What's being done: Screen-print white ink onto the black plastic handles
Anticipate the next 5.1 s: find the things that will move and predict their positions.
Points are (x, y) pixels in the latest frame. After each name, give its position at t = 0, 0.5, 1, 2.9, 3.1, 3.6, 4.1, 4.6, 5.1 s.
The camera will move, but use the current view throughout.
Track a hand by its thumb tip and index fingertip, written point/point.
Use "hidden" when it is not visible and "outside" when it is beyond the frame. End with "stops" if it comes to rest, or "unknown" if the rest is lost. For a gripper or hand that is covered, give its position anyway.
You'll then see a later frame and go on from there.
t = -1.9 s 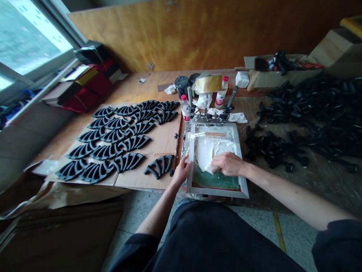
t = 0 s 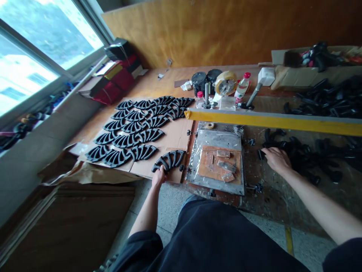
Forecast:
black plastic handle: (165, 162) (162, 161) (147, 156) hidden hidden hidden hidden hidden hidden
black plastic handle: (158, 166) (158, 164) (151, 160) hidden hidden hidden hidden hidden hidden
black plastic handle: (265, 154) (219, 159) (223, 159) stops
black plastic handle: (171, 159) (169, 158) (158, 152) hidden hidden hidden hidden hidden hidden
black plastic handle: (176, 158) (175, 157) (165, 152) hidden hidden hidden hidden hidden hidden
black plastic handle: (181, 157) (180, 157) (175, 153) hidden hidden hidden hidden hidden hidden
crumpled white cloth: (257, 118) (257, 118) (257, 118) (257, 118) (257, 118) (255, 115) (251, 114) (247, 112) (247, 112)
bunch of black plastic handles: (325, 100) (325, 100) (325, 100) (325, 100) (325, 100) (325, 100) (333, 107) (313, 114) (304, 124)
left hand: (163, 166)/(166, 173) (178, 167)/(171, 161) (175, 164)/(171, 157) (251, 159)/(250, 155) (290, 155)/(288, 152) (272, 115)/(267, 112) unknown
right hand: (264, 154)/(259, 150) (221, 160)/(216, 159) (178, 164)/(177, 160) (353, 156)/(344, 152) outside outside outside outside (361, 101)/(358, 101)

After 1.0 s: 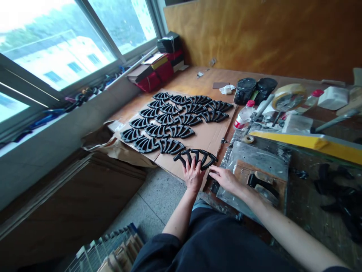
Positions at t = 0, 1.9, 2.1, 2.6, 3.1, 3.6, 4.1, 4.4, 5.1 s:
crumpled white cloth: (306, 145) (306, 145) (306, 145) (305, 141) (302, 138) (299, 135) stops
left hand: (204, 170)/(200, 161) (303, 197)/(301, 191) outside (335, 148)/(327, 142) unknown
right hand: (211, 173)/(208, 168) outside outside outside outside outside outside outside outside

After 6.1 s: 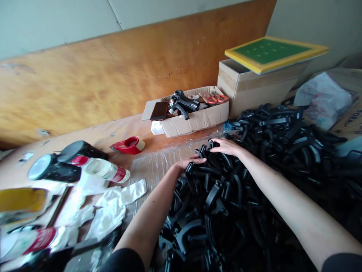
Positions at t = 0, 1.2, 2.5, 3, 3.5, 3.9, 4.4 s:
bunch of black plastic handles: (209, 196) outside hidden hidden hidden hidden hidden
left hand: (206, 159)/(208, 158) (155, 226)/(156, 205) unknown
right hand: (211, 151)/(211, 141) (178, 198)/(171, 184) outside unknown

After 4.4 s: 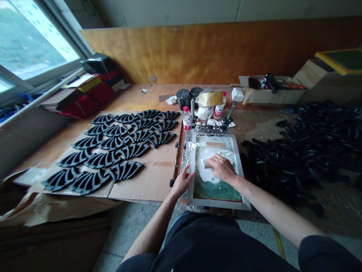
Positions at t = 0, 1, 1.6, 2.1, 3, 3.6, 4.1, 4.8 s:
aluminium screen-printing frame: (216, 170) (225, 166) (234, 133) (234, 133) (221, 170) (217, 169) (218, 169) (241, 132)
ink-covered squeegee: (208, 163) (211, 120) (211, 120) (211, 120) (211, 120) (216, 178) (213, 160) (213, 120)
black plastic handle: hidden hidden (197, 176) (166, 173) (168, 175) stops
black plastic handle: hidden hidden hidden (281, 160) hidden hidden hidden (213, 168)
left hand: (193, 174)/(190, 166) (189, 159)/(192, 157) (205, 173)/(209, 179) (170, 175)/(166, 180) (191, 169)/(191, 164) (193, 173)/(190, 169) (193, 172)/(190, 165) (200, 153)/(203, 155)
right hand: (213, 165)/(209, 167) (230, 129)/(229, 123) (207, 178)/(207, 179) (278, 162)/(273, 156) unknown

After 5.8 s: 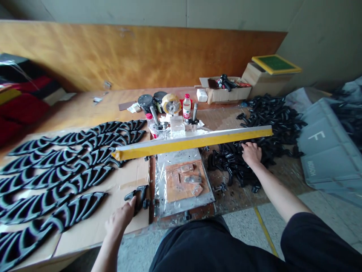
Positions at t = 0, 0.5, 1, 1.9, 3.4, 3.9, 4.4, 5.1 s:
aluminium screen-printing frame: (189, 141) (199, 137) (194, 174) (193, 174) (195, 137) (209, 131) (197, 173) (196, 172)
ink-covered squeegee: (177, 127) (177, 127) (177, 127) (184, 180) (178, 124) (178, 124) (178, 124) (187, 174)
black plastic handle: (247, 148) (189, 176) hidden hidden hidden (108, 216) stops
black plastic handle: hidden hidden hidden hidden (241, 157) (183, 176) hidden hidden
left hand: (136, 197)/(133, 208) (135, 150)/(145, 150) (157, 176)/(163, 172) (167, 183)/(164, 175) unknown
right hand: (245, 151)/(242, 147) (191, 172)/(192, 170) unknown

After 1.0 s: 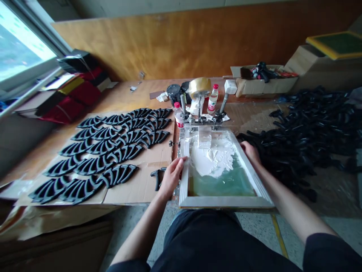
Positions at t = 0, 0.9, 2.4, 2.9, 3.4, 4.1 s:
aluminium screen-printing frame: (218, 165) (213, 166) (219, 129) (236, 125) (216, 166) (214, 165)
ink-covered squeegee: (205, 138) (206, 169) (206, 114) (206, 114) (206, 114) (209, 164)
black plastic handle: hidden hidden (273, 157) (207, 165) hidden hidden
left hand: (183, 160)/(187, 158) (189, 169)/(185, 162) unknown

